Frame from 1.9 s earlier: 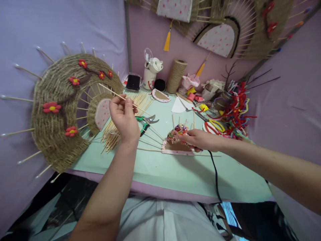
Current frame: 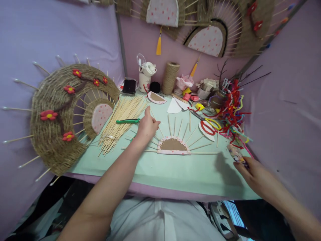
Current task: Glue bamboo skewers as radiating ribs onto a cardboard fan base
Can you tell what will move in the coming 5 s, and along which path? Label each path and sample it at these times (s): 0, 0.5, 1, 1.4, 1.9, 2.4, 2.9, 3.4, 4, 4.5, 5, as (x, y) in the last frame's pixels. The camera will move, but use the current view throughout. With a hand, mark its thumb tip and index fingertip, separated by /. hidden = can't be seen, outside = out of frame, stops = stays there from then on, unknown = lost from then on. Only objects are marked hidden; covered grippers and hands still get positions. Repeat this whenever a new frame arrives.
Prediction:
floral hot glue gun: (238, 157) (235, 166) (239, 170) stops
bamboo skewer: (160, 131) (159, 133) (160, 134) (160, 135) (159, 138) (160, 136) (158, 133) (153, 129) (151, 132) (153, 135) (153, 134)
left hand: (159, 123)/(151, 107) (158, 125)/(154, 114) (157, 125)/(157, 123) (158, 126)/(156, 124) (159, 125)/(157, 128) (157, 125)/(156, 129) (153, 122)/(153, 122) (144, 117)/(146, 118) (143, 122)/(144, 124) stops
right hand: (232, 159)/(237, 167) (235, 170)/(239, 167) (197, 158)/(197, 148) (170, 152)/(167, 149) (169, 152)/(167, 149) (169, 131)/(166, 134) (161, 132)/(161, 136) (161, 133)/(161, 137) (159, 136)/(159, 140) (173, 143)/(171, 142) (174, 152)/(172, 149)

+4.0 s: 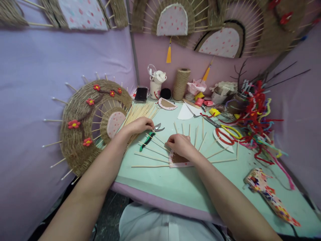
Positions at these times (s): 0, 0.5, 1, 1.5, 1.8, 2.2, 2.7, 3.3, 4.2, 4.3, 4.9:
bamboo skewer: (160, 139) (163, 142) (163, 141) (162, 141) (163, 142) (163, 142) (162, 143) (168, 149) stops
left hand: (153, 129)/(154, 130) (153, 130)/(153, 131) (152, 131)/(152, 132) (152, 131)/(153, 132) (152, 131)/(153, 133) (151, 132)/(153, 133) (151, 130)/(152, 130) (164, 137)/(168, 139) (167, 145)/(169, 150) stops
right hand: (169, 143)/(169, 148) (183, 152)/(181, 150) (185, 162)/(182, 158) (184, 165)/(181, 162) (188, 165)/(184, 167) (189, 165)/(185, 167) (184, 151)/(179, 153) (189, 150)/(182, 151) (187, 152)/(181, 154) (187, 152)/(181, 154) (187, 157)/(181, 158)

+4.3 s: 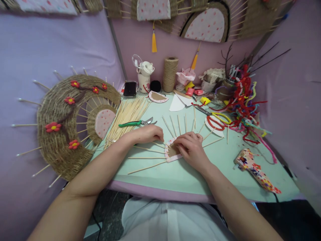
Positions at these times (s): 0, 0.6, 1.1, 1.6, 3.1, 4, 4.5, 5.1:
bamboo skewer: (160, 143) (162, 144) (162, 143) (162, 143) (162, 143) (155, 138) stops
left hand: (160, 138)/(163, 144) (158, 138)/(162, 144) (158, 138)/(162, 144) (157, 138)/(161, 144) (159, 138)/(163, 143) (139, 119)/(147, 120) (140, 118)/(146, 119) (136, 114)/(143, 114)
right hand: (180, 142)/(174, 145) (180, 147)/(175, 149) (182, 155)/(177, 154) (183, 155)/(176, 154) (184, 156)/(177, 153) (185, 156)/(177, 154) (189, 154)/(181, 151) (195, 112)/(198, 113)

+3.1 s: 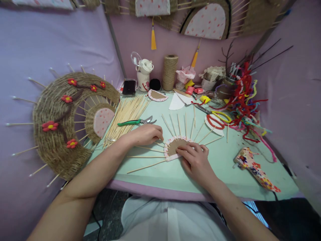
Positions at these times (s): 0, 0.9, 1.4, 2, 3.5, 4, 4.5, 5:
bamboo skewer: (161, 142) (155, 137) stops
bamboo skewer: (195, 116) (195, 116) (195, 116) (195, 116) hidden (156, 114) (150, 118) (148, 118)
left hand: (159, 137)/(163, 142) (138, 118)/(146, 119) (139, 117)/(146, 117) (135, 113)/(142, 112) (141, 113)/(146, 110) (147, 103)/(145, 108) (144, 103)/(140, 106) (143, 106)/(137, 99)
right hand: (184, 155)/(176, 152) (185, 155)/(177, 153) (189, 153)/(180, 150) (195, 111)/(197, 112) unknown

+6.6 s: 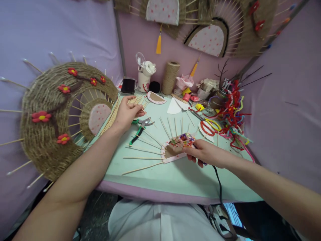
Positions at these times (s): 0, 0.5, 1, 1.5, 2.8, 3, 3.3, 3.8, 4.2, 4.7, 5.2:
floral hot glue gun: (186, 144) (179, 141) (177, 141) (177, 141) (194, 139) (221, 152) (233, 166) (235, 170) (239, 173) stops
bamboo skewer: (140, 109) (139, 109) (139, 109) (139, 109) (146, 116) (153, 124) (159, 132) (161, 135) stops
left hand: (142, 105)/(136, 98) (143, 106)/(137, 98) (143, 106)/(137, 99) (143, 106)/(137, 99) (146, 109)/(140, 101) (150, 112)/(146, 104) (160, 120)/(154, 112) (158, 123)/(153, 116) (158, 122)/(151, 117) (156, 125)/(148, 119) (155, 125)/(147, 119)
right hand: (180, 149)/(191, 159) (175, 146)/(189, 154) (174, 146)/(188, 153) (175, 146)/(189, 154) (190, 147)/(201, 154) (215, 157)/(220, 162) (234, 171)/(234, 166) (229, 170)/(230, 160) (181, 162)/(174, 155) (175, 157)/(168, 151) (174, 158)/(168, 152)

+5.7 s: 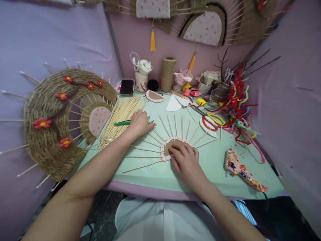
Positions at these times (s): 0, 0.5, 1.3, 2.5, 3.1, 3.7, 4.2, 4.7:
floral hot glue gun: (242, 170) (242, 170) (242, 170) (242, 170) (237, 166) (233, 163) (240, 167) (214, 148)
bamboo skewer: (191, 115) (191, 115) (191, 115) (191, 94) (158, 120) (135, 103) (137, 105) (142, 109)
left hand: (154, 124)/(147, 119) (155, 124)/(147, 119) (144, 114)/(139, 112) (148, 112)/(147, 111) (156, 111)/(154, 116) (128, 92)/(128, 101) (132, 95)/(131, 103) (135, 98)/(135, 105)
right hand: (174, 156)/(168, 150) (174, 156)/(169, 151) (179, 153)/(174, 147) (192, 102)/(193, 105) (158, 121)/(164, 127) (234, 164)/(239, 155) (240, 171)/(238, 165) (208, 154)/(213, 163)

